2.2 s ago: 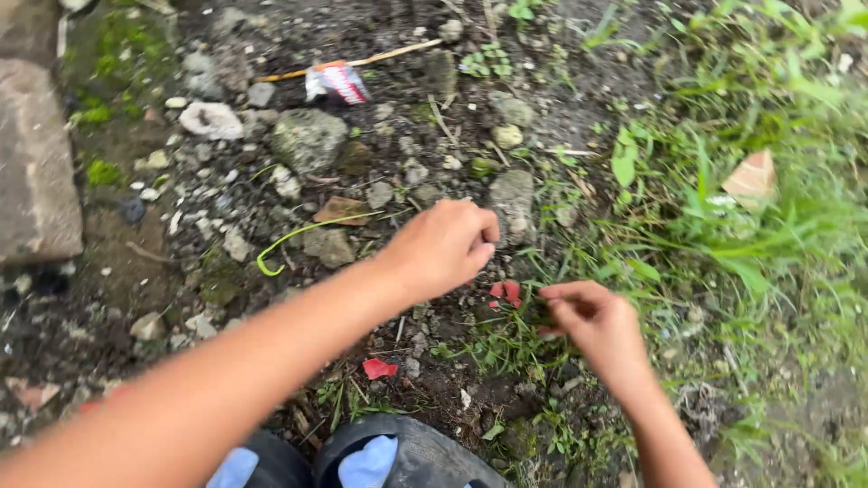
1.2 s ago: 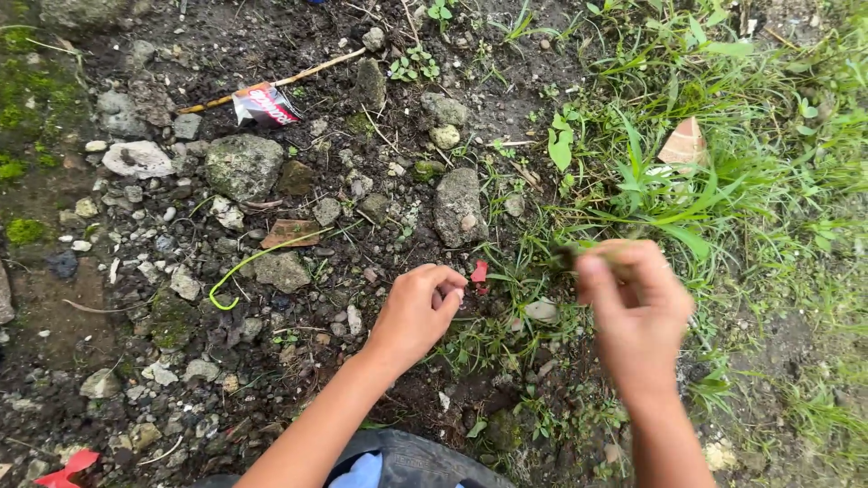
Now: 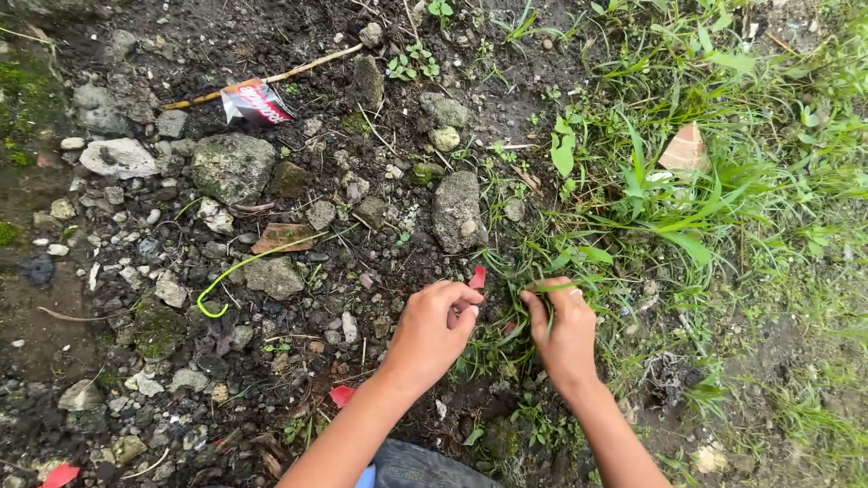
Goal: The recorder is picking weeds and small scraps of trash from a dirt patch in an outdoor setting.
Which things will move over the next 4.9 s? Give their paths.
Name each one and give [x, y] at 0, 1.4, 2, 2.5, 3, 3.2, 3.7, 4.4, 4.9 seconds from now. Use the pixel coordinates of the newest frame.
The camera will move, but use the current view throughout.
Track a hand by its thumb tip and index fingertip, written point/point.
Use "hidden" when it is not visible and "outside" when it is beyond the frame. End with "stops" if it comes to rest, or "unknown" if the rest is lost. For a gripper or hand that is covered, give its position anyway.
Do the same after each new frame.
bunch of green weeds: [542, 296] [525, 312] [531, 311] [552, 313] [584, 298] [563, 321] [539, 319] [569, 303] [538, 277]
left hand: [472, 312]/[477, 300] [490, 321]/[491, 307] [493, 336]/[491, 319] [493, 332]/[491, 316] [496, 336]/[495, 320] [503, 335]/[501, 319] [513, 315]/[520, 293] [487, 284]/[489, 273] [466, 262]/[480, 199]
right hand: [526, 295]/[533, 290] [542, 314]/[543, 301] [528, 317]/[537, 288] [552, 296]/[550, 285] [583, 302]/[586, 293] [559, 325]/[560, 303] [540, 322]/[545, 303] [547, 300]/[559, 288] [525, 271]/[528, 252]

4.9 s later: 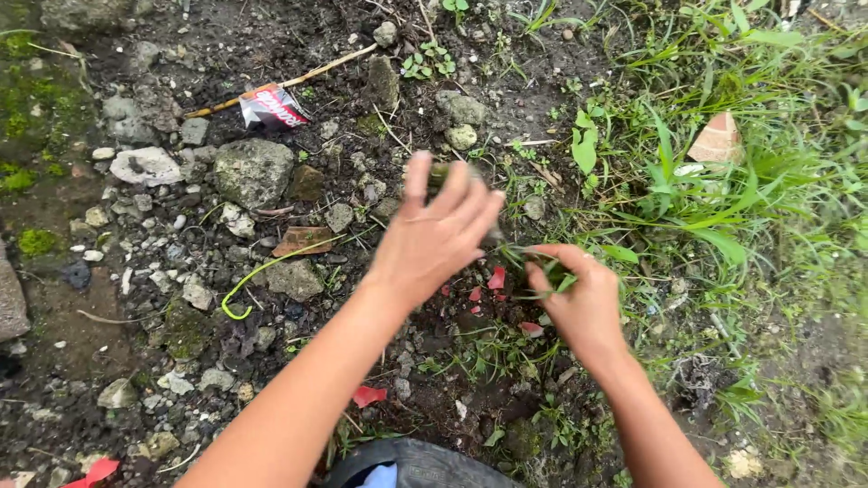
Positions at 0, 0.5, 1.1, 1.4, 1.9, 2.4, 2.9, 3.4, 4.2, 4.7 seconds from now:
oblong gray rock: [472, 206] [407, 205] [389, 193] stops
bunch of green weeds: [547, 272] [514, 254] [591, 286] [557, 273] [522, 233] [534, 230] [510, 209] [544, 242] [552, 190] [544, 171]
left hand: [473, 258]/[487, 195] [407, 254]/[386, 212] [451, 287]/[439, 245] [479, 297]/[469, 257] [456, 266]/[448, 227] [464, 260]/[455, 220] [443, 256]/[426, 196] [448, 258]/[428, 194] [444, 258]/[427, 186] [445, 259]/[427, 185]
right hand: [534, 267]/[537, 248] [494, 246]/[509, 242] [564, 266]/[578, 261] [531, 275]/[546, 263] [505, 228]/[519, 224] [519, 227]/[528, 220] [506, 219]/[514, 207] [537, 244]/[540, 235] [537, 182]/[541, 172] [523, 177]/[533, 170]

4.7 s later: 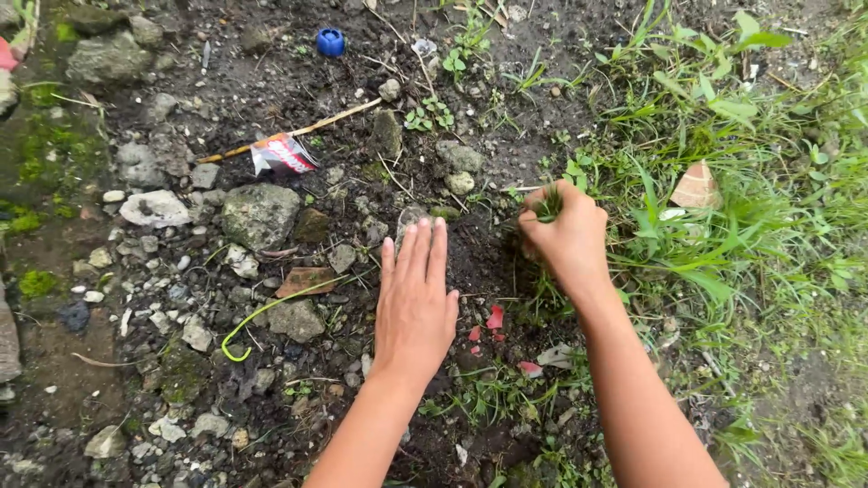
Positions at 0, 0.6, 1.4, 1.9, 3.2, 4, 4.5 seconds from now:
bunch of green weeds: [547, 205] [515, 202] [485, 195] [530, 239] [601, 253] [560, 289] [586, 293]
left hand: [453, 290]/[437, 218] [450, 290]/[437, 219] [447, 291]/[436, 220] [448, 291]/[436, 219] [447, 289]/[437, 218] [500, 311]/[505, 302] [508, 303]/[506, 300]
right hand: [527, 210]/[536, 204] [504, 198]/[507, 192] [480, 196]/[489, 197] [520, 241]/[519, 241] [579, 246]/[587, 244] [550, 288]/[556, 271] [570, 286]/[581, 279]

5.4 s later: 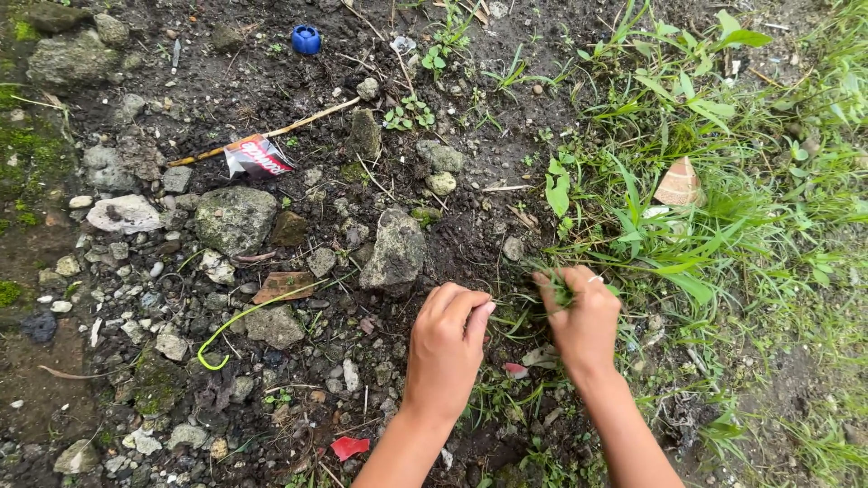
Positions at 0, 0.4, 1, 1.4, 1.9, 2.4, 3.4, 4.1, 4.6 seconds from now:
bunch of green weeds: [556, 285] [662, 305] [575, 258] [567, 258] [578, 284] [588, 290] [577, 267] [558, 262] [541, 313]
thin grass stem: [491, 302] [478, 271] [468, 276] [466, 282] [473, 289] [473, 291] [482, 286] [480, 287] [485, 293]
left hand: [488, 305]/[484, 303] [480, 280]/[477, 276] [471, 286]/[468, 280] [467, 292]/[464, 284] [472, 299]/[468, 292] [472, 300]/[470, 295] [482, 296]/[481, 290] [478, 300]/[477, 292] [480, 304]/[480, 299]
right hand: [541, 279]/[551, 276] [617, 290]/[616, 288] [551, 256]/[567, 236] [557, 250]/[567, 248] [556, 285]/[561, 268] [572, 284]/[579, 283] [562, 274]/[567, 256] [548, 278]/[574, 275] [545, 319]/[548, 304]

